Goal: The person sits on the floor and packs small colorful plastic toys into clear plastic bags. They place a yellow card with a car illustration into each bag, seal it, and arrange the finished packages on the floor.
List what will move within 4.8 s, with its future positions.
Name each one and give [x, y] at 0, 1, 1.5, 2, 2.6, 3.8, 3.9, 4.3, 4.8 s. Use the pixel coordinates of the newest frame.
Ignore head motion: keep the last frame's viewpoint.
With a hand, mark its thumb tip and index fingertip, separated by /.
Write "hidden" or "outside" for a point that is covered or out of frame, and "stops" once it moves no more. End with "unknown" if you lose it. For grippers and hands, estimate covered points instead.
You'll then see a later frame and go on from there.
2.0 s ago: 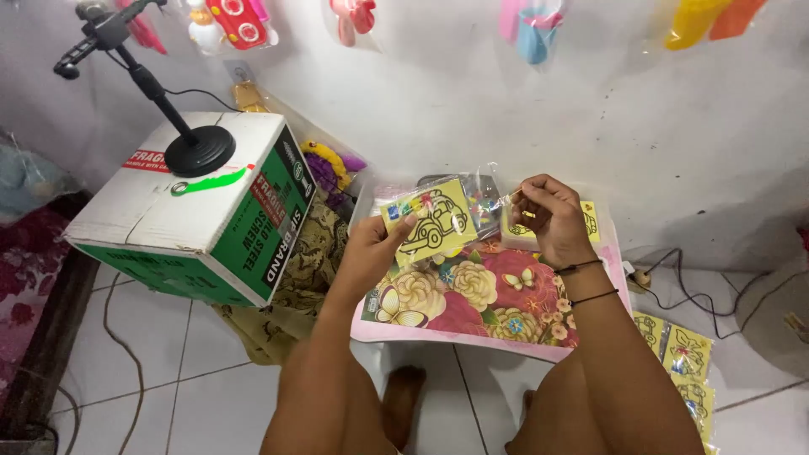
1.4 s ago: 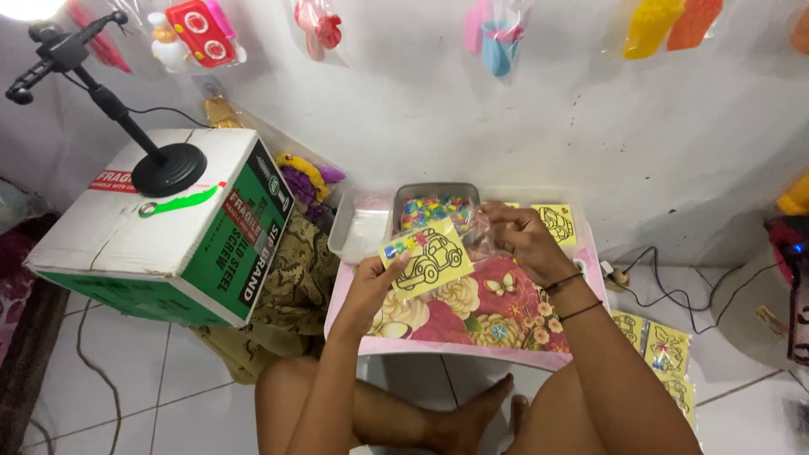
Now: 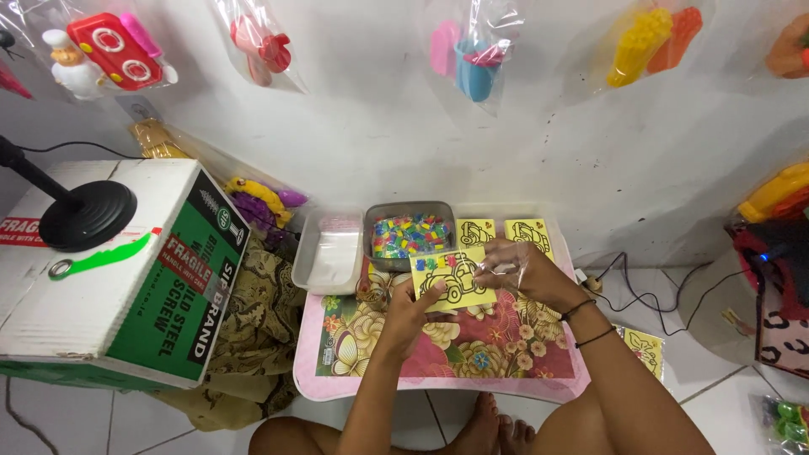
clear bag with yellow car card and colorful pieces: [454, 278] [448, 268] [443, 270] [427, 264] [447, 280] [458, 294] stops
left hand: [443, 284]/[447, 285] [441, 274]/[446, 270] [431, 276]/[438, 273] [416, 271]/[422, 270] [428, 293]/[437, 297] [427, 267]/[434, 262] [428, 267]/[433, 265] [423, 262]/[431, 268] [441, 270]/[436, 279]
right hand: [478, 283]/[478, 276] [484, 275]/[477, 267] [482, 261]/[467, 262] [473, 257]/[498, 231] [476, 267]/[512, 226] [474, 272]/[470, 261] [475, 272]/[470, 265] [472, 274]/[472, 272] [472, 265]/[473, 269]

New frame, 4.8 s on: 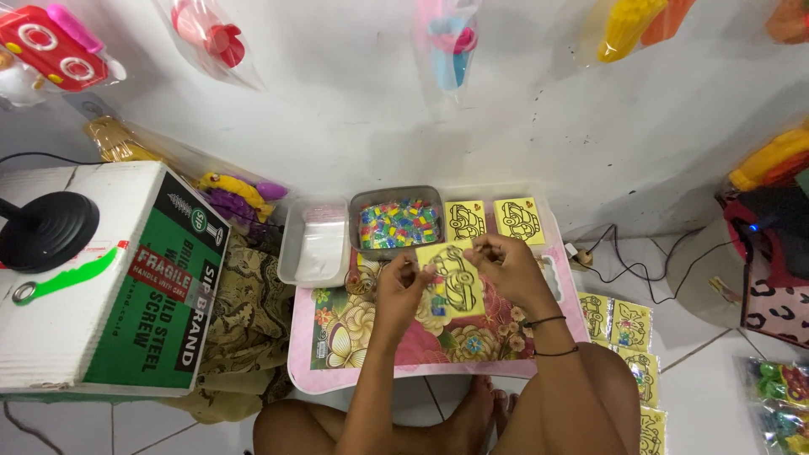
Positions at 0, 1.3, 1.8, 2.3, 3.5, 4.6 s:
left hand: [435, 261]/[431, 271] [451, 272]/[427, 250] [445, 263]/[434, 257] [425, 261]/[429, 255] [419, 259]/[423, 255] [413, 256]/[425, 263]
right hand: [467, 253]/[468, 257] [458, 278]/[453, 212] [469, 262]/[467, 236] [480, 257]/[471, 252] [469, 267]/[467, 262] [474, 256]/[476, 258]

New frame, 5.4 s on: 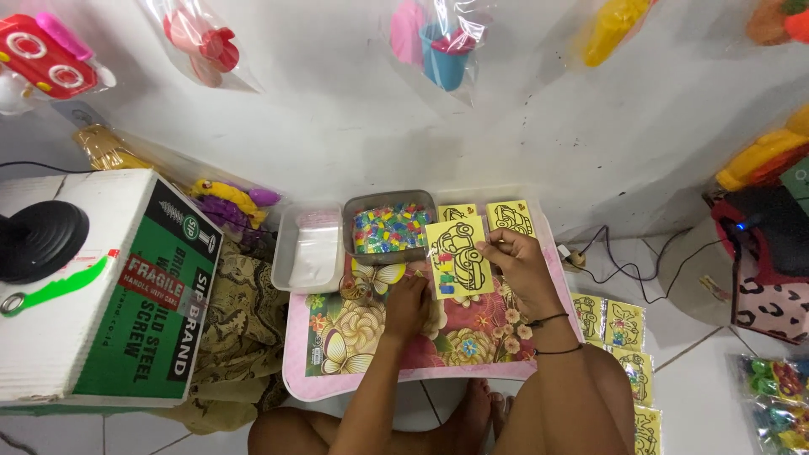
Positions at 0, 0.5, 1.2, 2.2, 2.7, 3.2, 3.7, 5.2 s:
clear bag with yellow car card and colorful pieces: [460, 257] [476, 247] [655, 333] [644, 427] [636, 370] [628, 363] [626, 362] [635, 369]
right hand: [479, 246]/[484, 250] [497, 234]/[503, 240] [677, 338]/[668, 335] [664, 436]/[666, 436] [650, 370]/[652, 374] [644, 369]/[657, 367] [616, 367]/[635, 352] [599, 375]/[611, 358]

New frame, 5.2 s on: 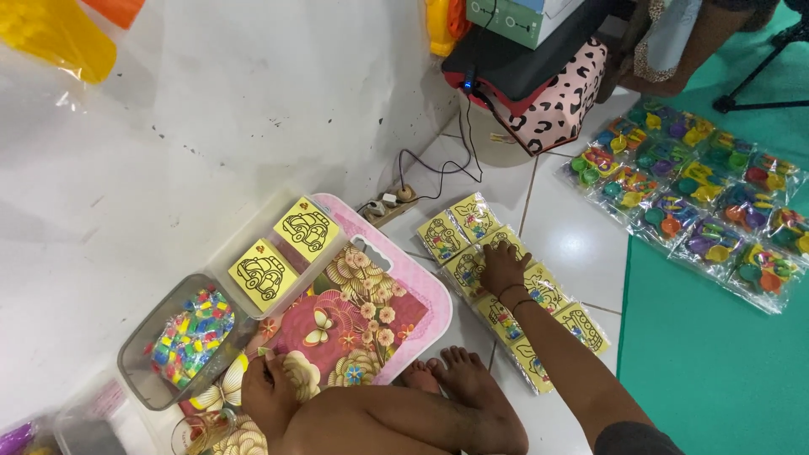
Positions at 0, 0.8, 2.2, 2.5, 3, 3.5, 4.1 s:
left hand: [271, 357]/[278, 363] [274, 355]/[279, 361] [294, 387]/[292, 385] [285, 411]/[284, 409] [281, 426]/[278, 416] [178, 450]/[184, 448] [135, 444]/[154, 436]
right hand: [488, 275]/[488, 252] [484, 278]/[476, 256] [435, 257]/[429, 237] [339, 311]/[326, 296] [292, 387]/[304, 357] [292, 384]/[317, 355] [291, 369]/[316, 343]

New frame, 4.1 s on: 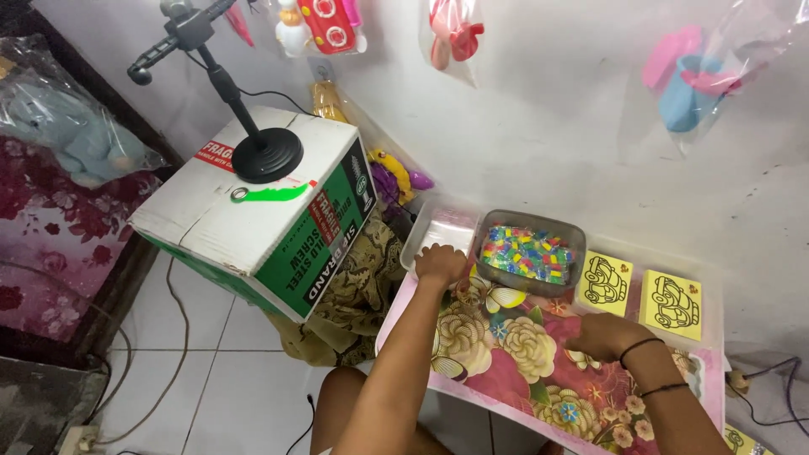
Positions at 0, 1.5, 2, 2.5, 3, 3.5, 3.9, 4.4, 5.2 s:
clear plastic bag: hidden [573, 305] [566, 322] [584, 316] [591, 323] [596, 321] [589, 317] [580, 312] [574, 312]
left hand: [458, 252]/[451, 256] [531, 319]/[564, 311] [549, 308]/[553, 278] [565, 318]/[565, 321] [565, 315]/[566, 317] [562, 309]/[563, 313] [571, 307]/[579, 308] [561, 304]/[561, 301] [545, 300]/[550, 305]
right hand: [564, 347]/[593, 359] [603, 292]/[593, 311] [617, 313]/[613, 312] [615, 320]/[613, 305] [629, 316]/[622, 309] [632, 298]/[622, 293] [630, 295]/[599, 298] [641, 286]/[601, 283] [644, 322]/[641, 311]

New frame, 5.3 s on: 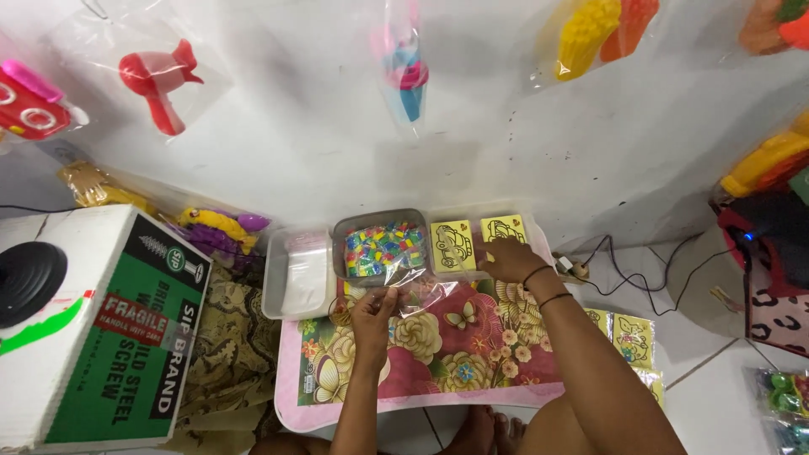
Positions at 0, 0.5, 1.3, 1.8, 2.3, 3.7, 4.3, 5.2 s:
yellow card with car illustration: [453, 245] [453, 245] [453, 245] [451, 241] [460, 228] [450, 265] [445, 276] [426, 284]
left hand: [392, 289]/[399, 292] [389, 289]/[394, 290] [386, 289]/[393, 290] [384, 289]/[390, 290] [381, 290]/[386, 290] [404, 288]/[407, 286] [422, 288]/[418, 281] [414, 294]/[409, 293]
right hand: [483, 265]/[479, 252] [479, 262]/[485, 255] [467, 255]/[473, 246] [476, 253]/[470, 260] [490, 215]/[486, 206] [470, 232]/[464, 227] [460, 248]/[469, 223] [458, 250]/[457, 242]

